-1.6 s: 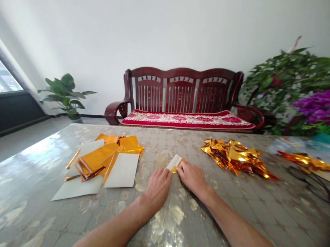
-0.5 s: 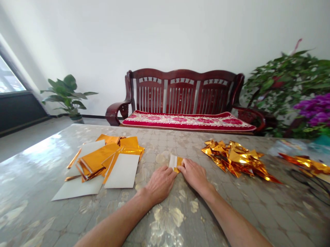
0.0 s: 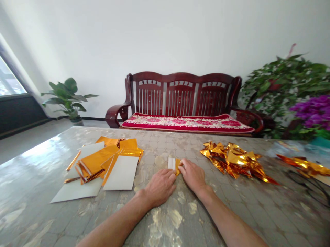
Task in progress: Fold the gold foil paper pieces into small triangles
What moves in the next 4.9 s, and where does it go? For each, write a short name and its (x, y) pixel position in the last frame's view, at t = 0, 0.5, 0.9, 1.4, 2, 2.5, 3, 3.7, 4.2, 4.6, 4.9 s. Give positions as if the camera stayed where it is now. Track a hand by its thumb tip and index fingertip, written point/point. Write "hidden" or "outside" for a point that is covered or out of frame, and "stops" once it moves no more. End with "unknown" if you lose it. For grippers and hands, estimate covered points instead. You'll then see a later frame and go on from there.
small folded gold foil paper: (175, 166) (174, 172) (175, 174) (176, 176) (177, 176) (176, 179) (176, 182) stops
left hand: (175, 184)/(176, 183) (176, 181)/(178, 175) (176, 185)/(178, 178) (178, 190)/(179, 184) (178, 188)/(180, 178) (177, 191)/(176, 181) (177, 190)/(176, 180) (177, 190)/(176, 180) (177, 191)/(175, 180) (176, 189)/(174, 177) (175, 188)/(173, 177)
right hand: (181, 166)/(181, 166) (178, 170)/(176, 172) (180, 168)/(181, 168) (181, 170)/(181, 169) (179, 171)/(180, 173) (178, 171)/(176, 174) (177, 175)/(176, 178) stops

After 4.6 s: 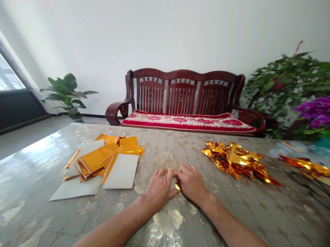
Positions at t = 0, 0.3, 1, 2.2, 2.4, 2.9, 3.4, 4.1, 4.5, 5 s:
left hand: (177, 188)/(175, 176) (176, 188)/(174, 176) (177, 189)/(179, 178) (179, 189)/(179, 182) (179, 189)/(179, 183) (179, 189)/(178, 183) (179, 191)/(177, 192) (172, 180)/(171, 183) (169, 177)/(169, 166) (169, 177)/(165, 168)
right hand: (179, 175)/(177, 178) (179, 176)/(177, 178) (187, 174)/(179, 173) (185, 174)/(183, 173) (182, 175)/(182, 173) (186, 173)/(179, 173) (187, 176)/(179, 179) (179, 175)/(177, 174) (180, 175)/(180, 171) (179, 176)/(181, 174)

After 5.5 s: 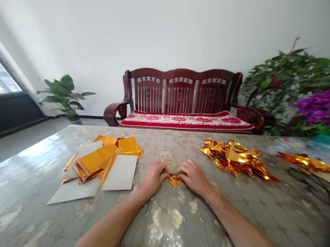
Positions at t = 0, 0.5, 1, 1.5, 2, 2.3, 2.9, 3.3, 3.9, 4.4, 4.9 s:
small folded gold foil paper: (174, 180) (174, 181) (175, 182) (175, 183) (176, 183) (175, 177) (177, 174) (176, 173) (173, 173) (173, 173) (172, 167)
left hand: (166, 173)/(166, 175) (168, 176)/(166, 180) (170, 176)/(167, 180) (171, 182)/(167, 177) (170, 179)/(168, 182) (168, 176)/(169, 179) (174, 176)/(174, 180) (170, 175)/(172, 176) (167, 172)/(169, 175) (167, 171)/(169, 172) (167, 167)/(164, 166)
right hand: (179, 174)/(179, 175) (181, 175)/(179, 179) (183, 177)/(180, 181) (184, 180)/(181, 176) (185, 180)/(182, 179) (184, 176)/(178, 178) (184, 176)/(176, 177) (178, 174)/(174, 173) (180, 172)/(176, 173) (177, 171)/(174, 173) (179, 168)/(175, 169)

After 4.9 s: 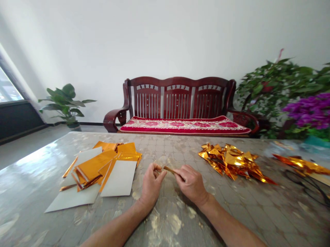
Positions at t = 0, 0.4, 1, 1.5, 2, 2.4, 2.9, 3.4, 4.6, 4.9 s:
small folded gold foil paper: (171, 171) (167, 172) (171, 182) (171, 182) (172, 184) (172, 187) (171, 188) (171, 188) (173, 174) (174, 173)
left hand: (165, 172)/(162, 170) (167, 170)/(167, 175) (169, 174)/(169, 181) (168, 173)/(171, 172) (167, 173)/(170, 177) (168, 172)/(168, 179) (167, 172)/(167, 180) (170, 173)/(168, 180) (165, 178)/(167, 174) (168, 178)/(169, 174)
right hand: (177, 172)/(173, 173) (169, 177)/(167, 172) (172, 172)/(171, 172) (173, 171)/(171, 174) (171, 173)/(172, 170) (172, 173)/(170, 175) (175, 177)/(167, 178) (172, 176)/(172, 178) (178, 167)/(181, 168) (179, 166)/(182, 168)

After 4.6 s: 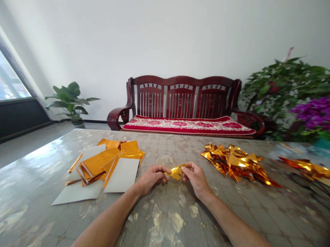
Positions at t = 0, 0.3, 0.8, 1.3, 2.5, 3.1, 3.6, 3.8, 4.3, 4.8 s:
left hand: (167, 177)/(170, 173) (170, 177)/(171, 173) (169, 172)/(167, 171) (162, 172)/(163, 173) (166, 173)/(167, 175) (166, 175)/(173, 177) (166, 175)/(167, 180) (166, 176)/(167, 180) (168, 177)/(175, 178) (171, 178)/(176, 179)
right hand: (181, 166)/(184, 168) (182, 166)/(185, 168) (181, 168)/(185, 170) (180, 171)/(180, 174) (181, 174)/(178, 175) (181, 176)/(178, 176) (182, 178)/(176, 178) (182, 177)/(177, 179) (181, 177)/(176, 178) (179, 177)/(175, 179)

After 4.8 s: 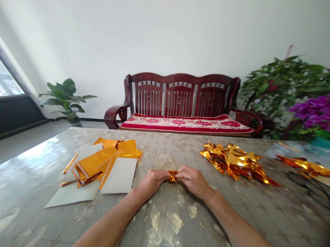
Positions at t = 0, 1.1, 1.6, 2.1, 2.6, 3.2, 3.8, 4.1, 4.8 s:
left hand: (169, 178)/(174, 179) (169, 177)/(173, 180) (167, 175)/(171, 177) (165, 174)/(168, 175) (168, 176)/(169, 178) (168, 177)/(169, 180) (167, 176)/(169, 181) (166, 174)/(168, 177) (165, 174)/(168, 177)

